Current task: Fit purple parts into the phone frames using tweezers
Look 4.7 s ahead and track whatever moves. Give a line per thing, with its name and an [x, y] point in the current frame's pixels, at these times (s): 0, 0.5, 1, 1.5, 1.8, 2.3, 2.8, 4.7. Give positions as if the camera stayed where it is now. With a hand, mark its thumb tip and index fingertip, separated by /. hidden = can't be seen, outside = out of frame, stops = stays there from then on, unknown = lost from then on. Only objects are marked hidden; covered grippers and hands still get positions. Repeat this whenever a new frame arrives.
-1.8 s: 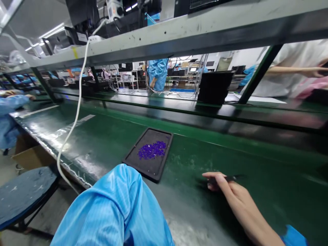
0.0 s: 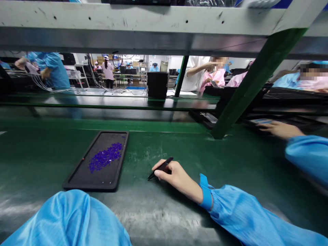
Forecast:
black tweezers: [160, 168] [159, 170] [160, 165] hidden hidden hidden [184, 148] hidden
black foam phone tray: [206, 119] [206, 119] [206, 119] [206, 119] [203, 120] [190, 129] [172, 231] [172, 220]
silver phone frame with blue strips: [209, 118] [209, 118] [209, 118] [209, 118] [208, 118] [187, 125] [166, 202] [168, 214]
right hand: [154, 171]/[153, 171] [153, 172]/[152, 173] [153, 167]/[153, 163] [181, 231]/[172, 225] [181, 222]/[187, 227] [204, 200]/[197, 194] [177, 148]/[174, 145] unknown

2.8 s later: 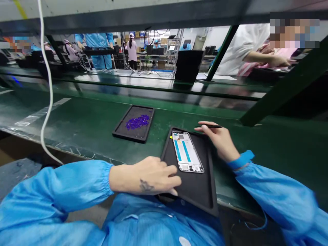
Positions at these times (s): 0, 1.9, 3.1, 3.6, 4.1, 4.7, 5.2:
black tweezers: [209, 126] hidden [212, 128] [203, 132] [201, 132] [201, 132] [195, 130]
silver phone frame with blue strips: [187, 152] [186, 166] [186, 166] [186, 166] [186, 166] [186, 166] [187, 169]
left hand: [177, 192]/[171, 182] [143, 127]/[143, 127] [185, 132]/[182, 134] [181, 130]/[178, 132] [183, 131]/[178, 134] [182, 133]/[179, 134] [181, 192]/[191, 185]

